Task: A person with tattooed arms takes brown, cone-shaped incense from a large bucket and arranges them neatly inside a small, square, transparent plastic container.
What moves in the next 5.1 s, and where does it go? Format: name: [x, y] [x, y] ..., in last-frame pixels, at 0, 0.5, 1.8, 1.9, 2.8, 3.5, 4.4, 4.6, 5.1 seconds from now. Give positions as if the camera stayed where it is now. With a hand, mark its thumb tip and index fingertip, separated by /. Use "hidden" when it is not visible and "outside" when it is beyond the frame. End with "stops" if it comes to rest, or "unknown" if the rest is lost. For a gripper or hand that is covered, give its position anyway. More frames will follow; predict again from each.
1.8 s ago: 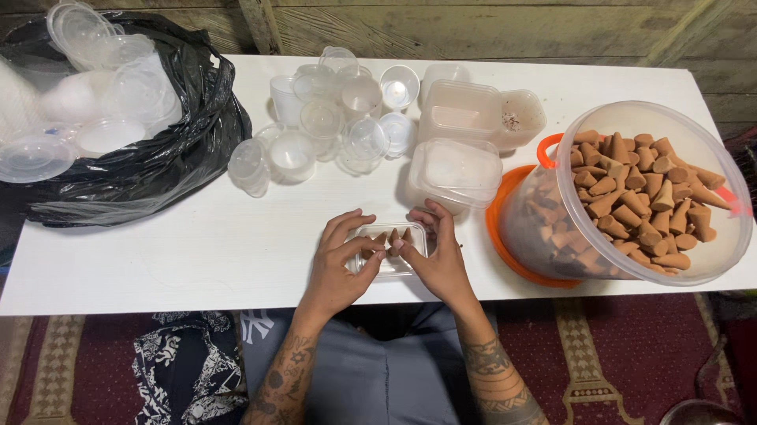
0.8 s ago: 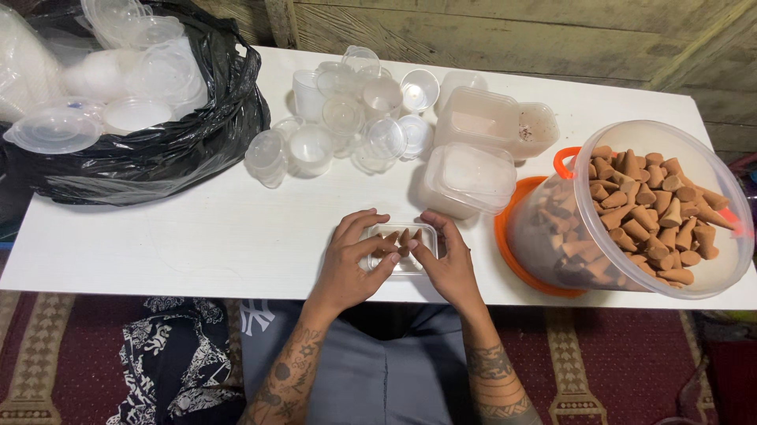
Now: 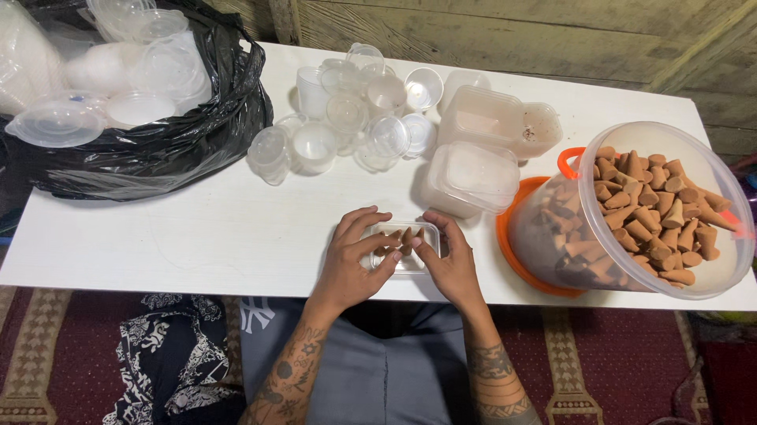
left hand: [400, 252]/[397, 246] [398, 251]/[398, 246] [395, 251]/[396, 250] [395, 250]/[397, 249] [402, 248]/[406, 244] [400, 252]/[394, 253] [401, 257]/[396, 246] [401, 252]/[393, 234] [483, 212]/[471, 212]
right hand: [411, 240]/[425, 215] [410, 240]/[424, 215] [411, 241]/[424, 216] [412, 241]/[424, 215] [411, 242]/[418, 215] [413, 240]/[419, 215] [417, 240]/[419, 217] [426, 234]/[422, 216] [494, 250]/[475, 236]

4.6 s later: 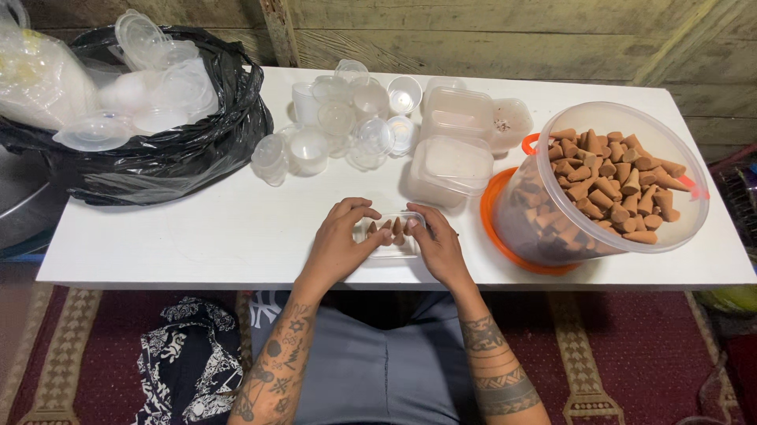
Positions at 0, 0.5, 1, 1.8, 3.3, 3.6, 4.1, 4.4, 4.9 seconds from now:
light brown incense cone: hidden hidden hidden hidden [390, 235] [391, 235] [387, 229] [382, 225] [408, 230]
left hand: [386, 234]/[379, 221] [449, 188]/[439, 189] [648, 164]/[626, 166] [621, 149]/[619, 145] [375, 232]/[375, 226] [376, 233]/[376, 228] [373, 231]/[373, 229] [369, 226]/[368, 224] [400, 228]/[397, 227]
right hand: [411, 220]/[407, 206] [470, 229]/[454, 219] [676, 198]/[687, 191] [641, 191]/[664, 198] [391, 243]/[401, 232] [391, 244]/[400, 232] [426, 230]/[418, 212] [417, 259]/[419, 194] [411, 258]/[410, 199]

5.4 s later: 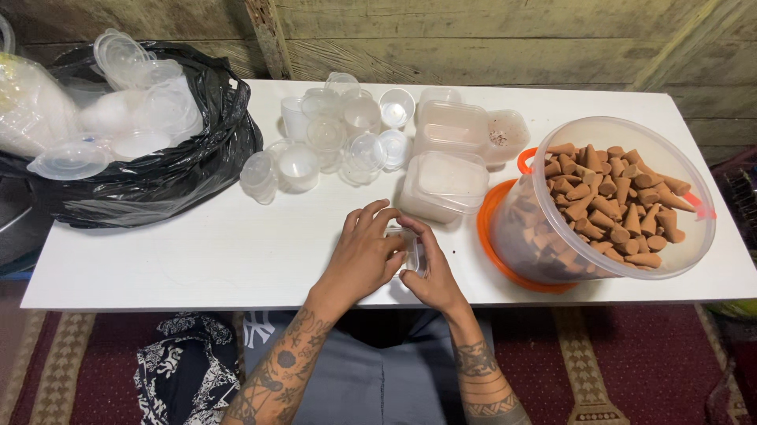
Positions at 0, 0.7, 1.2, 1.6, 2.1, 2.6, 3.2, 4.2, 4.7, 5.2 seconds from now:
left hand: [402, 256]/[398, 252] [399, 254]/[395, 251] [354, 243]/[353, 240] [368, 254]/[368, 250] [373, 258]/[372, 255] [339, 251]/[362, 248] [346, 257]/[365, 238] [370, 261]/[369, 233] [373, 250]/[374, 227] [657, 221]/[661, 194]
right hand: [404, 274]/[400, 215] [402, 271]/[400, 218] [399, 254]/[402, 242] [401, 252]/[401, 244] [395, 253]/[393, 243] [401, 246]/[399, 230] [408, 245]/[396, 245] [403, 245]/[394, 232] [432, 240]/[424, 227] [690, 231]/[708, 211]

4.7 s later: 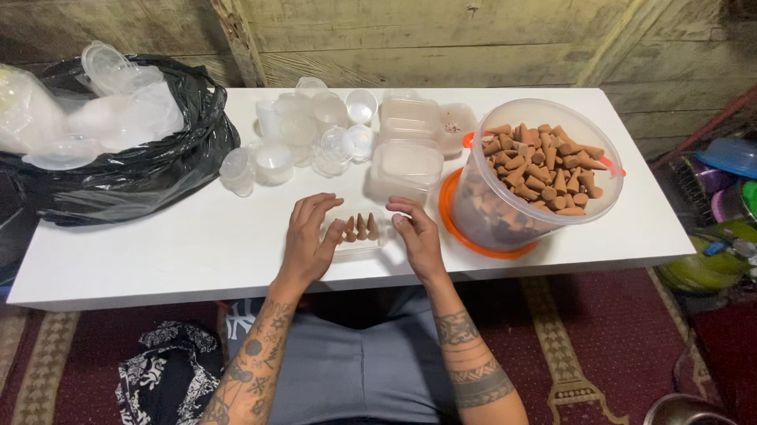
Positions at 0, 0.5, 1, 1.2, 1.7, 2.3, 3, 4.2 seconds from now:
brown incense cone: hidden hidden hidden hidden hidden [389, 175] [341, 221] [349, 231]
left hand: [341, 221]/[342, 204] [560, 169]/[562, 149] [528, 170]/[525, 156] [527, 167]/[526, 153] [526, 176]/[527, 169] [379, 173]/[374, 164] [332, 224]/[330, 218] [341, 234]/[338, 229]
right hand: [395, 214]/[388, 204] [588, 178]/[600, 162] [568, 166]/[564, 158] [569, 166]/[564, 159] [570, 166]/[564, 158] [583, 158]/[579, 145] [354, 230]/[360, 212] [352, 238]/[356, 224]

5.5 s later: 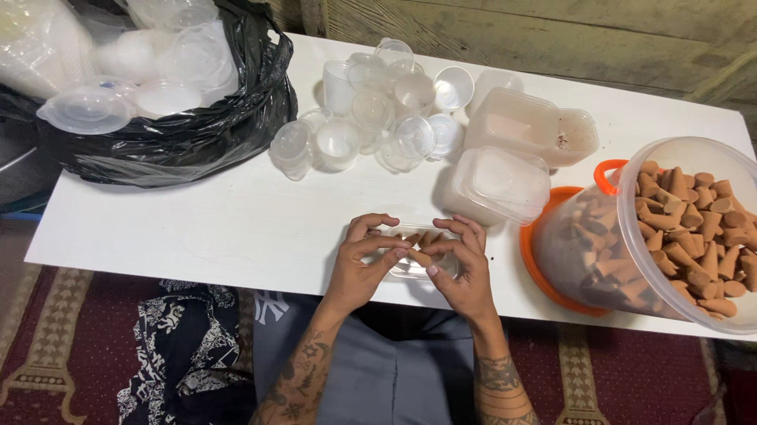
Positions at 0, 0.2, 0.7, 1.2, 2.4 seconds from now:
left hand: [406, 250]/[409, 244] [405, 251]/[408, 245] [406, 254]/[406, 246] [404, 255]/[402, 249] [401, 259]/[397, 258]
right hand: [426, 267]/[426, 251] [418, 265]/[424, 250] [429, 256]/[425, 249] [437, 253]/[433, 244] [436, 250]/[434, 243]

